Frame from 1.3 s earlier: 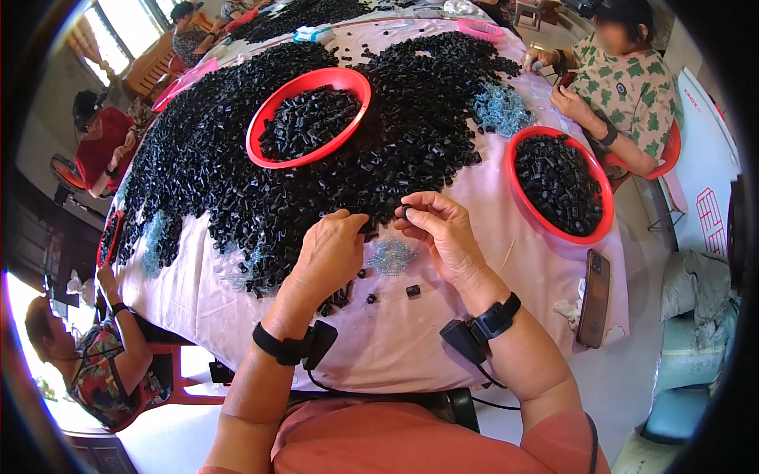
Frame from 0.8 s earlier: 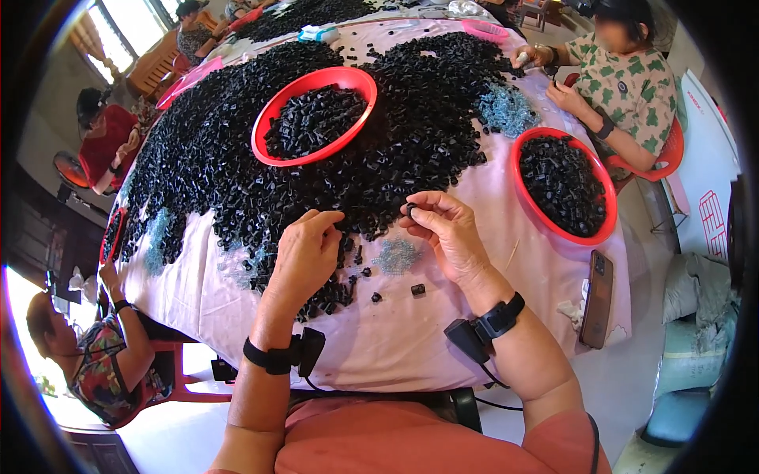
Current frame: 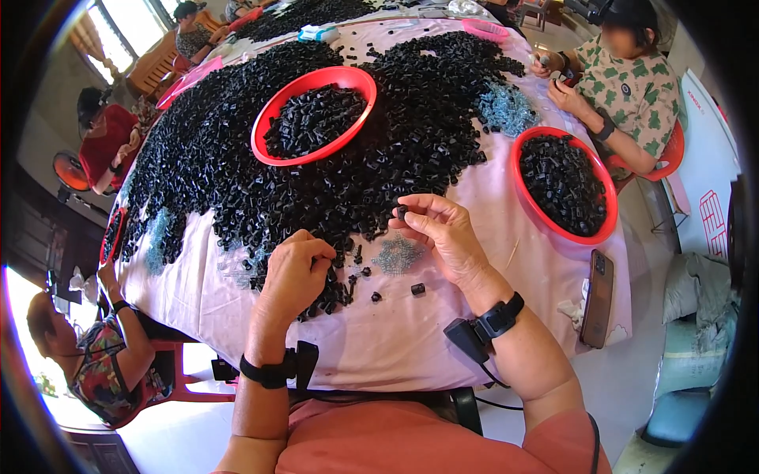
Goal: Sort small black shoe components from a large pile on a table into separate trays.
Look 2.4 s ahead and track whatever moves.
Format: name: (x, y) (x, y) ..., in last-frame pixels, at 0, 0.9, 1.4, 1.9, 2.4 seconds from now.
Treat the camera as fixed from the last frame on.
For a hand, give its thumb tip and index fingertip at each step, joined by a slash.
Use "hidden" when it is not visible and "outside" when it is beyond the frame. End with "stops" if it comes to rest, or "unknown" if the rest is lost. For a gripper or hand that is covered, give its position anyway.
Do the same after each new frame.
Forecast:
small black plastic cap piece: (401, 212) (396, 220) (391, 224) (381, 240) (374, 250)
small black plastic insert: hidden hidden (334, 261) (359, 249) (366, 246)
left hand: (324, 262)/(329, 255) (336, 265)/(336, 254) (337, 268)/(337, 258) (351, 253)/(352, 247) (362, 248)/(362, 241)
right hand: (408, 215)/(400, 200) (401, 223)/(396, 211) (395, 232)/(387, 218) (385, 243)/(377, 234) (377, 254)/(373, 244)

